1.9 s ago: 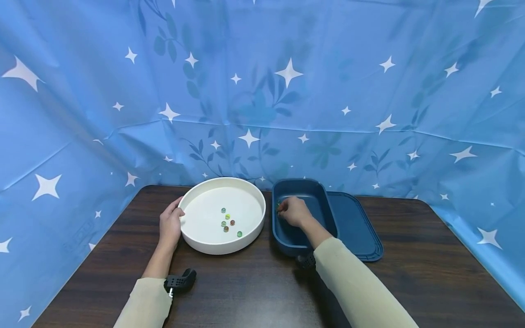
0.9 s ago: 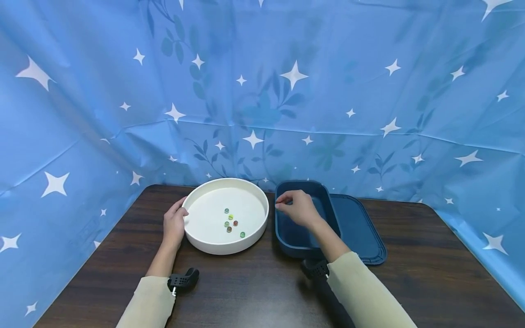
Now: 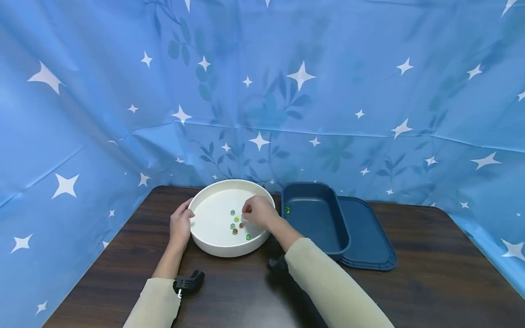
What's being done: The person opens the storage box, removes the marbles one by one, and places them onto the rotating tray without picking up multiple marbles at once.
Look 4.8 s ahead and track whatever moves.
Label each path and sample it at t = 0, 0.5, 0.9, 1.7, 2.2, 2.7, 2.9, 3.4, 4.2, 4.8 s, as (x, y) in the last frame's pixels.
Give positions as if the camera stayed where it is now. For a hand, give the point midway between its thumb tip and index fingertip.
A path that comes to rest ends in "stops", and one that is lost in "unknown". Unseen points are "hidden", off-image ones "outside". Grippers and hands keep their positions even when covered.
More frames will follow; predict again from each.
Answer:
yellow-green glass marble: (288, 210) (288, 210) (288, 210) (288, 210) (288, 210) (288, 213) (289, 211) (276, 203) (246, 214) (244, 224)
right hand: (246, 217) (247, 218) (260, 197) (295, 210) (293, 213) (292, 216) (294, 213) (279, 203) (250, 214) (248, 225)

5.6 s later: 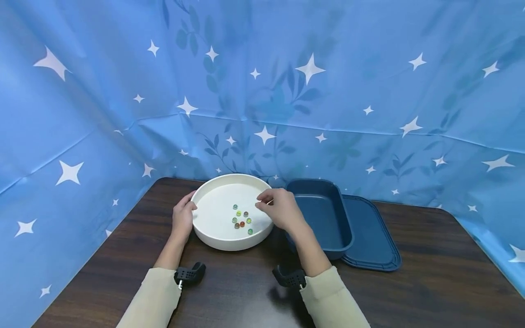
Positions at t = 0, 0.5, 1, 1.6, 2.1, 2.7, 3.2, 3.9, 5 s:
green glass marble: (291, 203) (291, 203) (291, 203) (292, 204) (292, 205) (292, 187) (266, 185) (244, 206) (245, 212)
right hand: (260, 205) (291, 194) (299, 193) (297, 202) (295, 206) (296, 189) (270, 188) (248, 206) (268, 183)

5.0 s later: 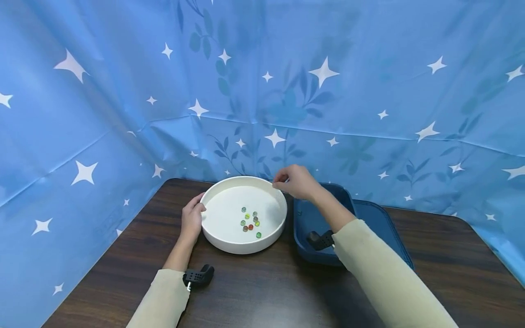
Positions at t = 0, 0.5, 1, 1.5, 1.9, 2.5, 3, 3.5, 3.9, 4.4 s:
gray-green glass marble: hidden (299, 210) (300, 210) (300, 211) (303, 202) (277, 197) (261, 210) stops
right hand: (278, 186) (310, 201) (306, 210) (305, 211) (307, 202) (281, 200) (265, 212) (265, 215) (271, 207) (318, 229)

